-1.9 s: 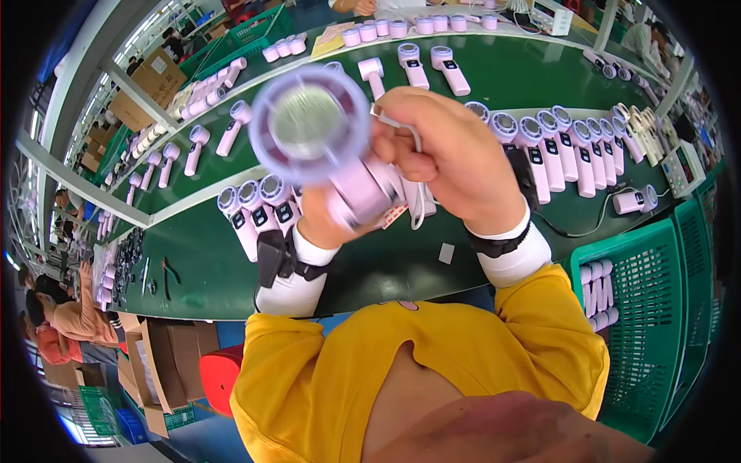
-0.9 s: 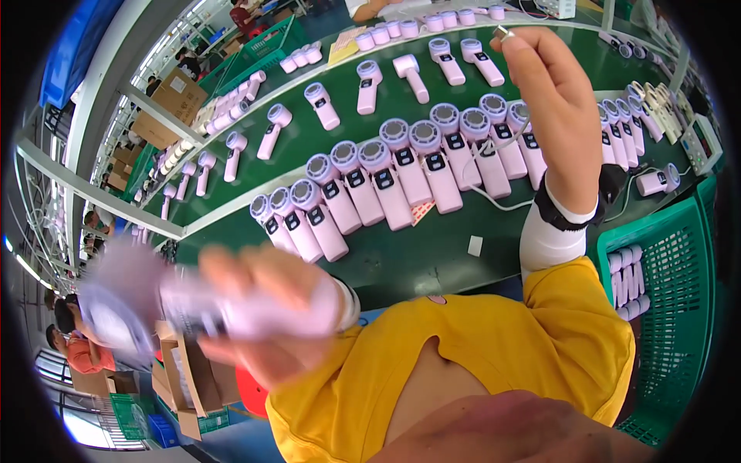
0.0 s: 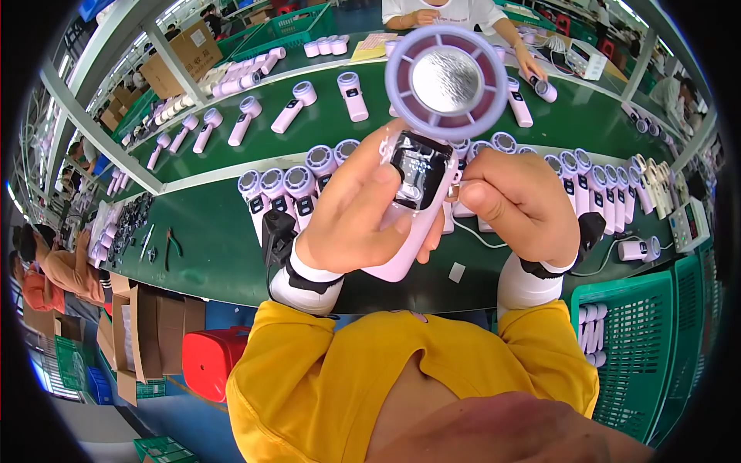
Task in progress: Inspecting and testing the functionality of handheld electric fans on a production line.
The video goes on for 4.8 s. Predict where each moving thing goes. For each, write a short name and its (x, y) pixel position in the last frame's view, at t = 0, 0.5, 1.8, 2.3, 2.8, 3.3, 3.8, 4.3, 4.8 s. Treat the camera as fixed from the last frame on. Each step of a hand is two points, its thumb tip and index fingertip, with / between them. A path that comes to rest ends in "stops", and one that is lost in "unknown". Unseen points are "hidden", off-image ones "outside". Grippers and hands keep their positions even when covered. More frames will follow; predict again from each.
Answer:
pink handheld fan: (423, 162) (414, 137) (357, 105) (357, 113) stops
pink handheld fan: (255, 203) (255, 203) (255, 203) (254, 205) (337, 154) (471, 203) (420, 186) (308, 274) (401, 160)
white charging cable: (469, 229) (461, 227) (542, 191) (520, 195) (454, 233) (467, 230) (482, 226) (417, 156) (451, 227)
left hand: (403, 199)/(432, 128) (429, 190)/(420, 122) (354, 92)/(346, 90) (270, 229)/(253, 235) (368, 208)/(353, 173) (454, 241)/(455, 195) (379, 225)/(451, 182) (242, 321)/(262, 192) (390, 167)/(417, 132)
right hand: (467, 193)/(471, 197) (448, 161)/(459, 172) (696, 215)/(675, 198) (681, 177)/(649, 150) (502, 120)/(473, 89) (519, 98)/(474, 112) (496, 136)/(479, 107) (417, 181)/(413, 161) (447, 199)/(454, 210)

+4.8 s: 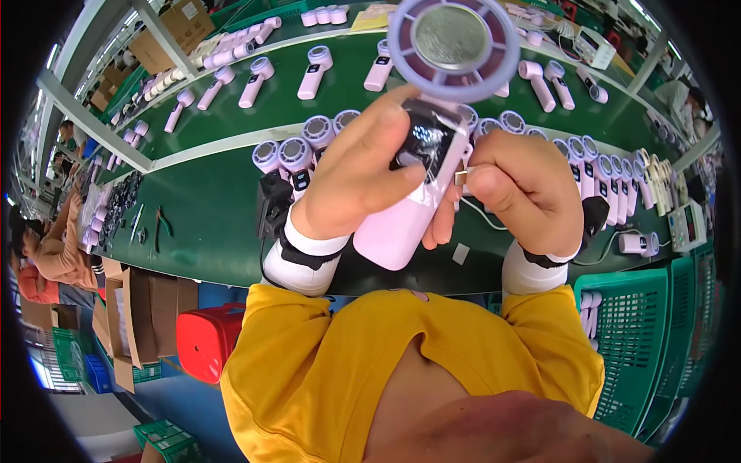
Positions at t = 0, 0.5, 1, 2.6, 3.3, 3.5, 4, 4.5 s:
pink handheld fan: (426, 133) (437, 134) (420, 109) (424, 68) stops
pink handheld fan: (271, 168) (271, 168) (271, 168) (271, 168) (273, 138) (457, 161) (496, 151) (195, 289)
white charging cable: (477, 211) (480, 216) (477, 206) (547, 170) (455, 207) (480, 220) (500, 208) (495, 184)
left hand: (416, 140)/(442, 104) (421, 145)/(462, 99) (434, 153)/(421, 77) (303, 147)/(291, 142) (328, 170)/(318, 161) (434, 219)/(411, 177) (473, 210)/(471, 149) (248, 381)/(196, 283)
right hand: (476, 180)/(479, 192) (482, 165)/(489, 174) (462, 137)/(462, 148) (696, 190)/(673, 171) (505, 79)/(476, 84) (559, 115)/(490, 60) (577, 100)/(549, 71) (518, 93)/(500, 88)

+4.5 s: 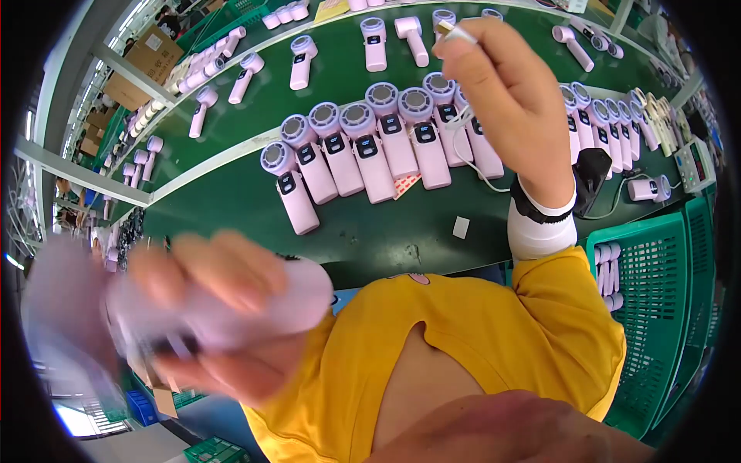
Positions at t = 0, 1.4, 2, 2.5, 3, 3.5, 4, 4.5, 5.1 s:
pink handheld fan: (174, 318) (374, 87) (159, 373) (371, 22) (444, 25) stops
pink handheld fan: (540, 34) (540, 34) (540, 34) (540, 34) (540, 34) (540, 34) (559, 43) (498, 0) (261, 153)
white charging cable: (465, 156) (463, 177) (469, 158) (531, 142) (481, 152) (389, 200) (374, 235) (415, 213) (415, 213)
left hand: (222, 393)/(162, 316) (374, 136)/(351, 58) (154, 356)/(108, 275) (393, 34)/(386, 35) (439, 17)/(437, 10) (286, 162)/(291, 154) (246, 192)/(240, 185) (272, 142)/(265, 132) (280, 167)/(277, 148)
right hand: (467, 50)/(452, 50) (411, 103)/(430, 121) (597, 57)/(558, 55) (700, 129)/(677, 106) (582, 42)/(560, 25) (540, 8)/(543, 10) (564, 56)/(572, 62) (506, 29)/(516, 31) (476, 128)/(487, 128)

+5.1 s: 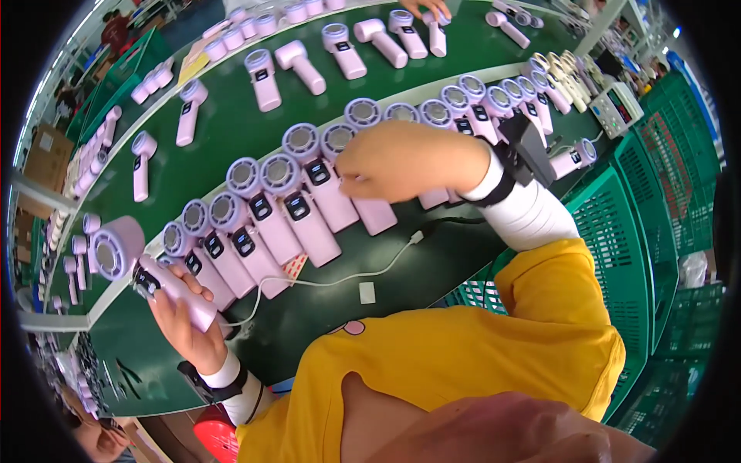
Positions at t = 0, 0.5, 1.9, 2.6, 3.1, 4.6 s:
pink handheld fan: (153, 278) (163, 288) (186, 269) (217, 275) stops
pink handheld fan: (408, 35) (408, 29) (248, 153) (235, 271) (246, 260) (248, 257)
left hand: (172, 295)/(163, 272) (177, 307)/(173, 278) (203, 305)/(184, 258) (243, 308)/(200, 263) (243, 313)/(205, 269) (247, 318)/(202, 270)
right hand: (351, 181)/(365, 173) (402, 50)/(406, 50) (262, 178)/(253, 162) (252, 277)/(233, 252) (259, 268)/(244, 247) (254, 280)/(236, 257)

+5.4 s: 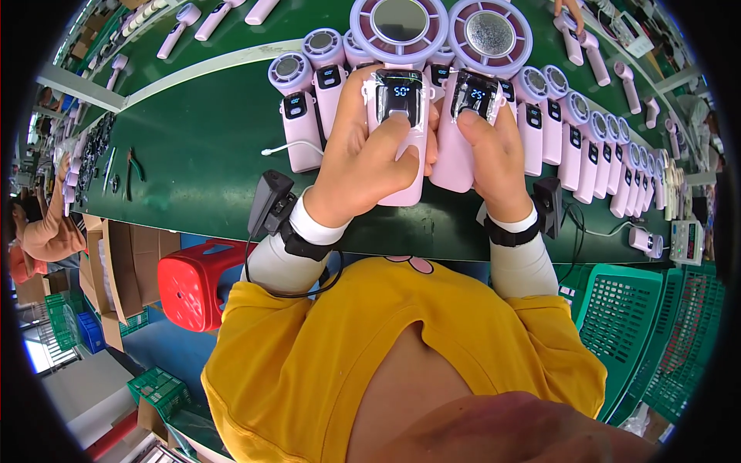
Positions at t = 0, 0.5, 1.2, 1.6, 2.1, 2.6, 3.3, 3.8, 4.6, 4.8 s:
pink handheld fan: (399, 95) (397, 96) (402, 92) (389, 89) (180, 134) (181, 128) (219, 114) (221, 134) stops
pink handheld fan: (475, 97) (472, 96) (470, 93) (461, 83) (215, 127) (253, 137) stops
pink handheld fan: hidden hidden hidden hidden (555, 18) (555, 18) (555, 18) (558, 13) (548, 25) (579, 27)
left hand: (412, 146)/(400, 72) (414, 144)/(400, 74) (417, 145)/(401, 75) (407, 134)/(393, 70) (181, 121)/(189, 117) (208, 135)/(196, 133) (238, 132)/(222, 119) (202, 157)/(199, 152) (209, 156)/(205, 151) (176, 157)/(172, 153)
right hand: (462, 115)/(450, 91) (466, 113)/(447, 98) (466, 112)/(443, 91) (457, 99)/(438, 90) (202, 126)/(223, 126) (264, 180)/(264, 173) (569, 8)/(574, 9) (547, 32)/(551, 27) (519, 25)/(534, 29) (565, 16)/(565, 25)

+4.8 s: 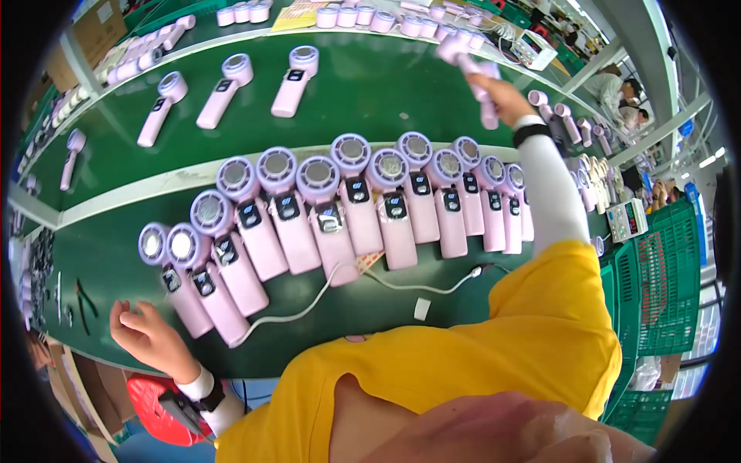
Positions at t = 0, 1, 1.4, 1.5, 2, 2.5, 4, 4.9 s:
pink handheld fan: (461, 60) (302, 246) (315, 255) (316, 257) (317, 261) (317, 258) (193, 286) hidden
pink handheld fan: (487, 93) (405, 257) (388, 272) (389, 274) (387, 267) (389, 267) (309, 312) (221, 313)
white charging cable: (357, 267) (357, 267) (357, 267) (357, 267) (357, 267) (357, 267) (357, 267) (355, 330)
left hand: (137, 308)/(130, 302) (323, 286)/(315, 238) (335, 293)/(333, 241) (336, 295)/(332, 238) (338, 297)/(330, 242) (337, 298)/(327, 241) (234, 310)/(211, 296) (286, 328)/(246, 282)
right hand: (469, 77)/(469, 83) (395, 244)/(404, 192) (381, 277)/(354, 230) (389, 269)/(358, 226) (386, 258)/(370, 210) (386, 260)/(371, 212) (322, 276)/(290, 241) (280, 310)/(271, 299)

